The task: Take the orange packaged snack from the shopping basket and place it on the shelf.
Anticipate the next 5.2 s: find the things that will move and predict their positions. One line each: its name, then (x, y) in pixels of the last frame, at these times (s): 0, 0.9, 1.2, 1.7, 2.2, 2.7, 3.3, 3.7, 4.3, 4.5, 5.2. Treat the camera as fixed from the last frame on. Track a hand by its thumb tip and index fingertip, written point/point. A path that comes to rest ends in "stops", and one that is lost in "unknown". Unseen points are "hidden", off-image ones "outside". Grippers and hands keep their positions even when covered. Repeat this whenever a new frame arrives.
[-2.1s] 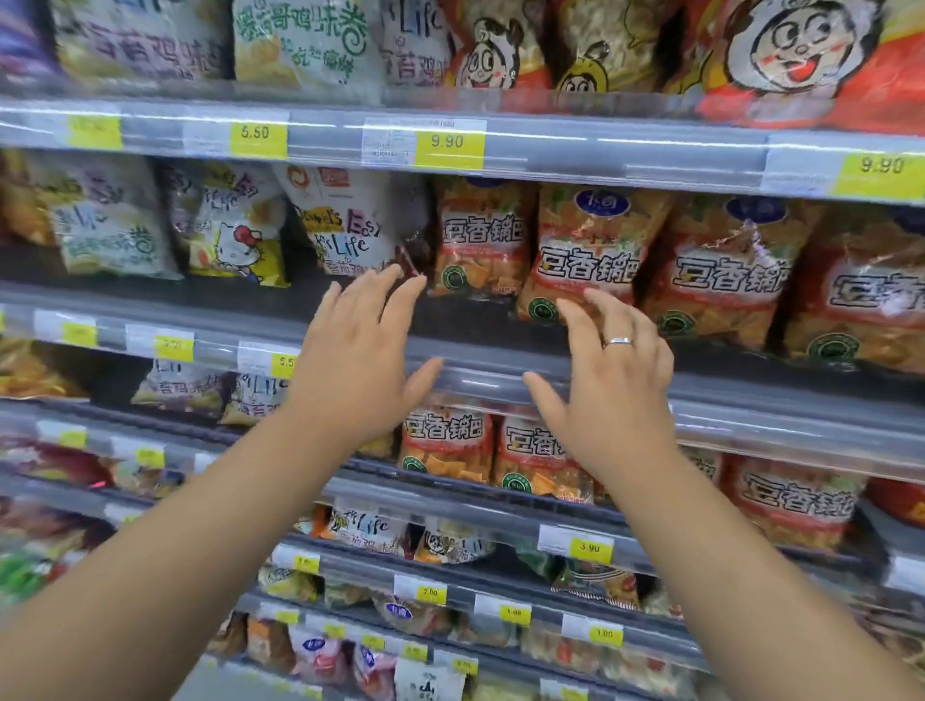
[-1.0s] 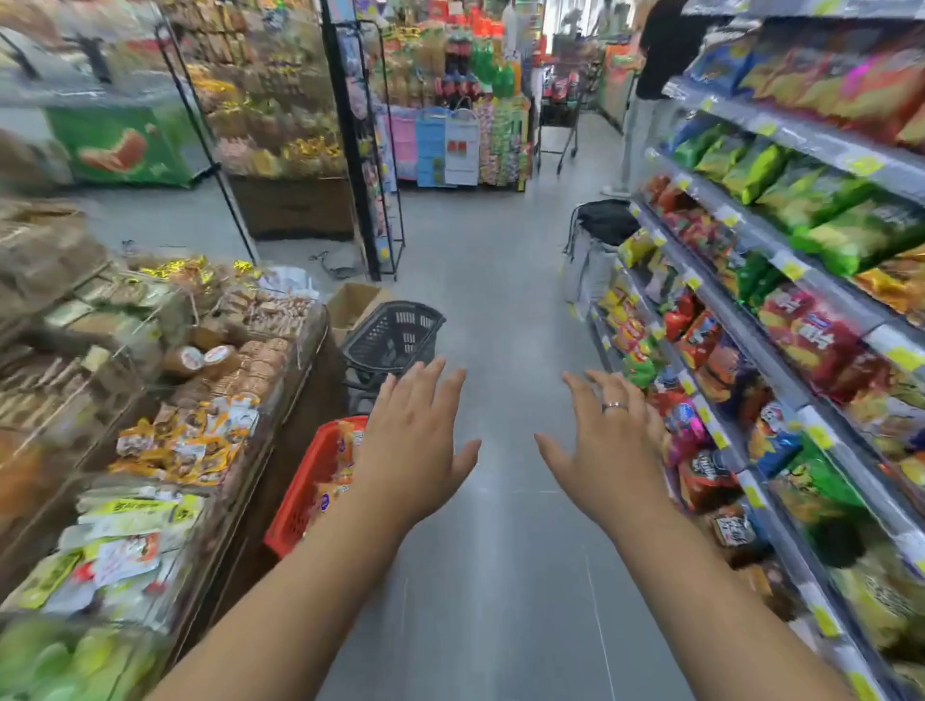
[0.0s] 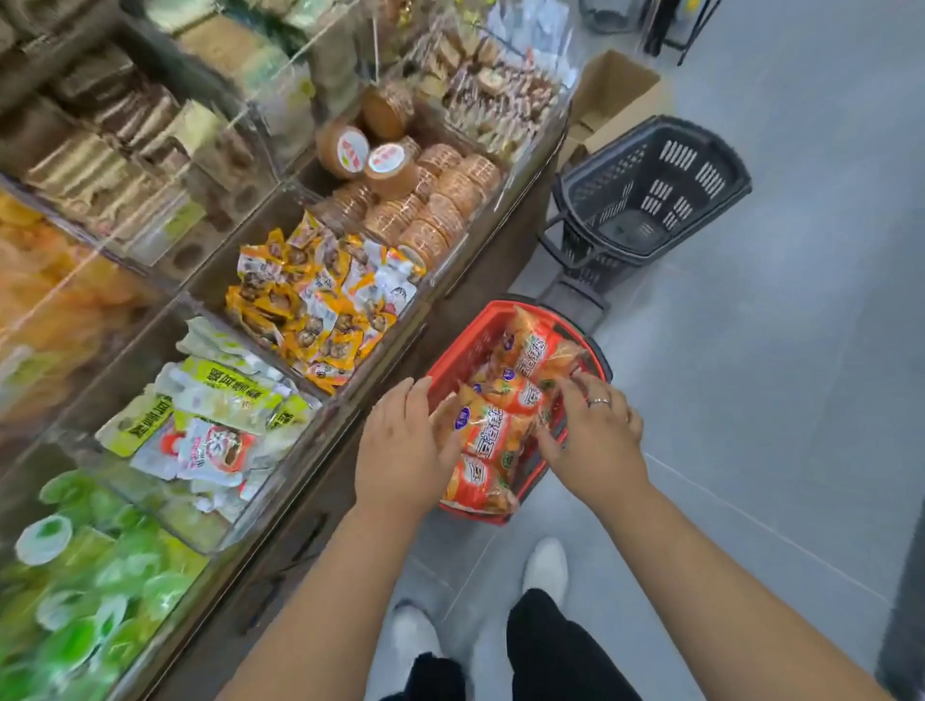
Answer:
orange snack bag: (477, 484) (460, 477) (458, 477) (429, 469) (431, 427) (610, 502) hidden hidden hidden hidden hidden
orange snack bag: (484, 429) (474, 429) (475, 430) (489, 437) (520, 432) outside hidden hidden hidden hidden hidden
left hand: (459, 427)/(423, 387) (474, 458)/(438, 490) (466, 466)/(432, 485) (439, 469)/(412, 468) (444, 420)/(424, 406) (643, 522)/(613, 418) unknown
right hand: (536, 418)/(557, 370) (489, 450)/(504, 405) (492, 452)/(504, 415) (492, 455)/(501, 423) (523, 461)/(543, 421) outside unknown

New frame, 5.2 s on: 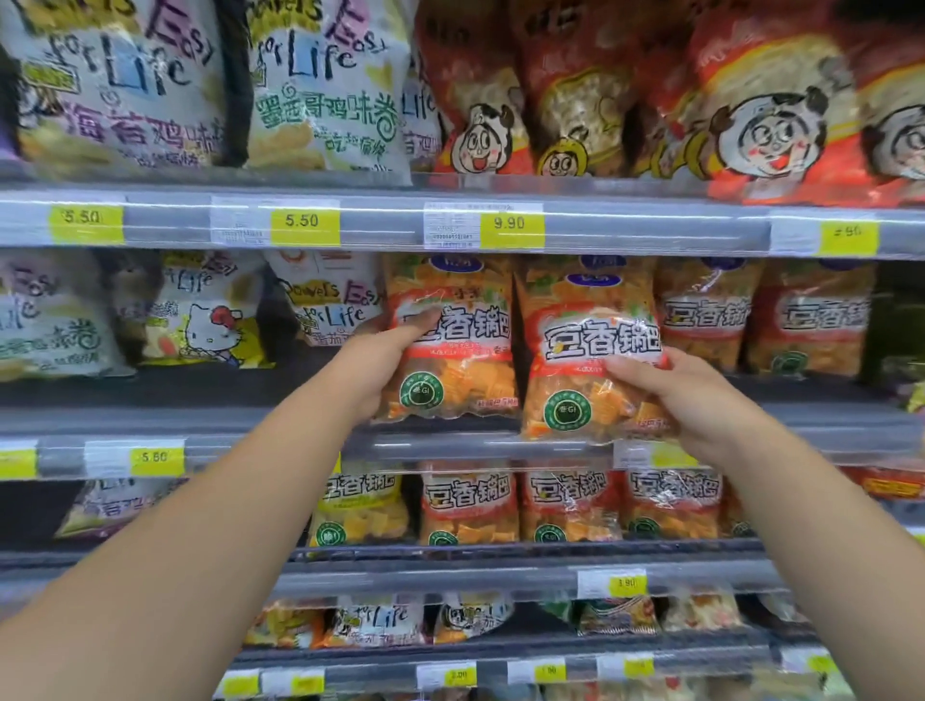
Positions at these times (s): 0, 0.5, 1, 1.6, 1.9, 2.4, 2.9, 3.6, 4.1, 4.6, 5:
orange snack bag: (451, 340) (466, 325) (464, 319) (471, 313) stops
orange snack bag: (593, 347) (598, 329) (586, 327) stops
left hand: (447, 304)/(424, 317) (487, 328)/(426, 288) (475, 362)/(448, 320) (478, 356)/(439, 310) (482, 357)/(441, 309) (478, 356)/(430, 306) (459, 397)/(422, 343) outside/(217, 698) unknown
right hand: (600, 359)/(604, 357) (602, 337)/(612, 339) (584, 349)/(616, 327) (583, 347)/(615, 320) (584, 346)/(616, 319) (581, 350)/(615, 320) (590, 411)/(646, 359) outside/(393, 583) unknown

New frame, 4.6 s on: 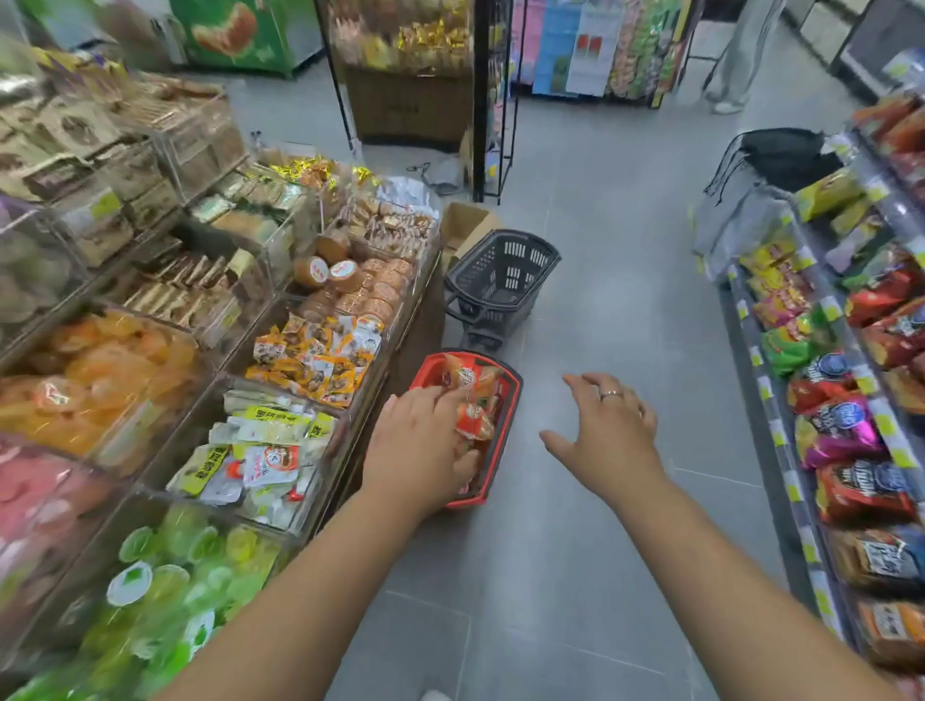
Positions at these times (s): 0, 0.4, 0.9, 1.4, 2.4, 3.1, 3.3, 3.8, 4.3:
orange snack bag: (473, 421) (473, 421) (473, 421) (461, 419) (441, 383) (525, 221) (687, 187) outside hidden
orange snack bag: (474, 380) (474, 380) (474, 380) (457, 379) (479, 352) (626, 218) (852, 208) hidden hidden
left hand: (471, 448)/(451, 390) (433, 400)/(413, 374) (460, 387)/(435, 376) (477, 406)/(457, 427) (451, 382)/(435, 378) (532, 232)/(515, 215) (687, 200)/(681, 182) outside unknown
right hand: (535, 420)/(558, 365) (477, 385)/(486, 349) (478, 362)/(478, 340) (467, 383)/(473, 357) (480, 353)/(488, 340) (608, 235)/(638, 215) (822, 237)/(859, 209) unknown

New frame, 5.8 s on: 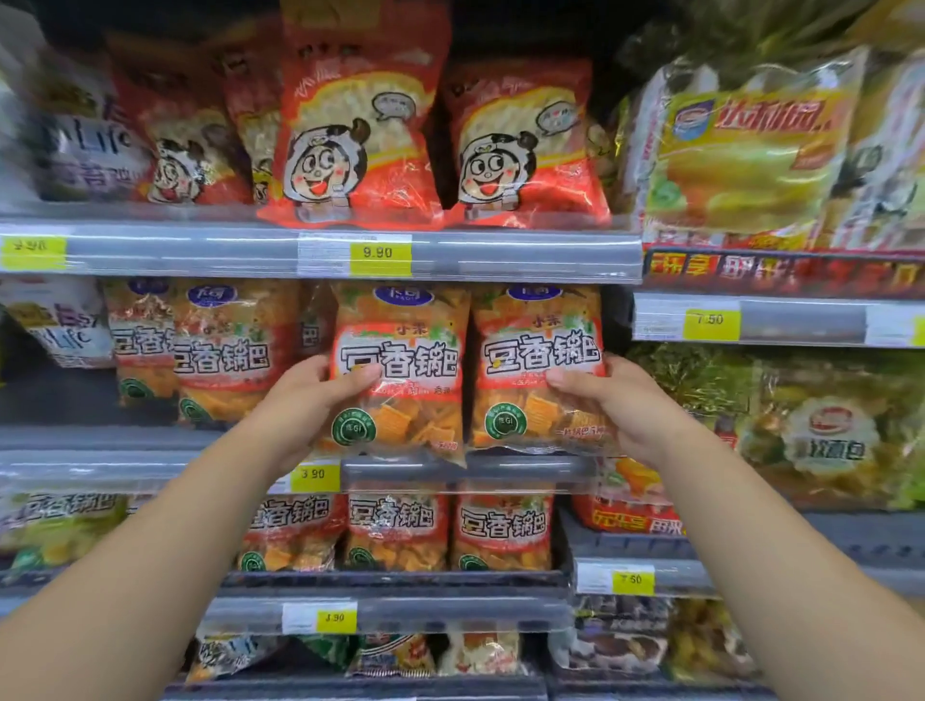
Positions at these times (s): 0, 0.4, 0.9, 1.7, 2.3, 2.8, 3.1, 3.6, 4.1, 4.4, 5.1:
orange snack bag: (397, 370) (408, 358) (405, 351) (403, 350) (396, 351) (390, 357) (390, 357) (390, 357) hidden hidden hidden
orange snack bag: (538, 367) (533, 366) (545, 360) (546, 353) (543, 349) (532, 345) (532, 345) (532, 345) hidden hidden hidden
left hand: (389, 363)/(376, 362) (388, 347)/(379, 340) (392, 357)/(381, 333) (420, 382)/(382, 346) (400, 382)/(370, 353) (392, 443)/(328, 353) (367, 518)/(312, 418) outside unknown
right hand: (543, 376)/(551, 357) (531, 370)/(548, 346) (535, 372)/(553, 348) (539, 385)/(571, 350) (539, 384)/(566, 353) (551, 440)/(597, 379) (460, 526)/(479, 445) outside unknown

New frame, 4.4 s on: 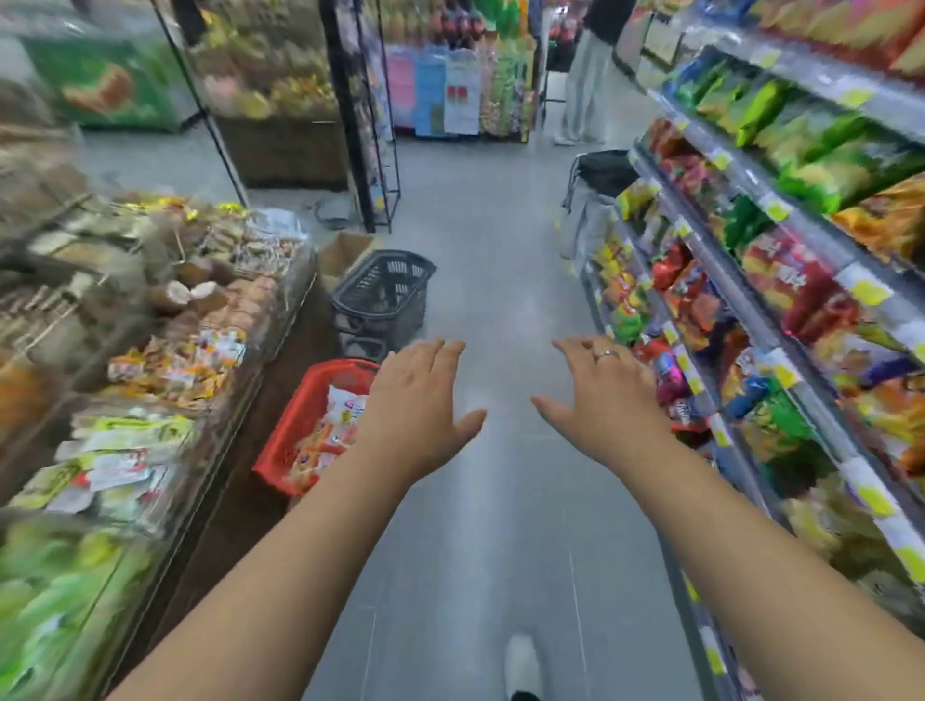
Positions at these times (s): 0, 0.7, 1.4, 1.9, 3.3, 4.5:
orange snack bag: hidden hidden (278, 408) (305, 457) (262, 385) (456, 193)
orange snack bag: hidden (345, 446) (345, 446) (341, 449) (337, 371) (577, 235)
left hand: (479, 403)/(447, 339) (315, 388)/(281, 364) (291, 409)/(267, 406) (326, 446)/(304, 466) (275, 375)/(240, 387) (466, 184)/(439, 165)
right hand: (525, 387)/(547, 331) (339, 355)/(340, 325) (297, 390)/(298, 369) (335, 427)/(334, 413) (311, 366)/(324, 346) (560, 220)/(593, 199)

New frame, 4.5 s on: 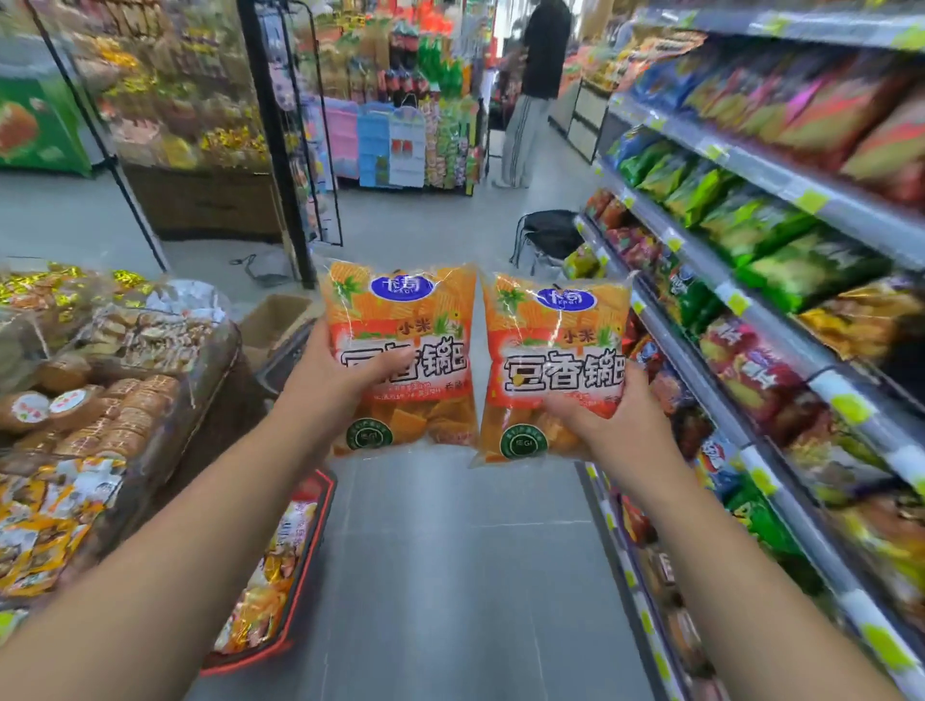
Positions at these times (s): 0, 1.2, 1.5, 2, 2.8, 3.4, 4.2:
orange snack bag: (400, 356) outside outside hidden hidden hidden hidden
orange snack bag: (555, 367) outside hidden hidden hidden hidden hidden
left hand: (413, 355)/(376, 310) outside outside unknown

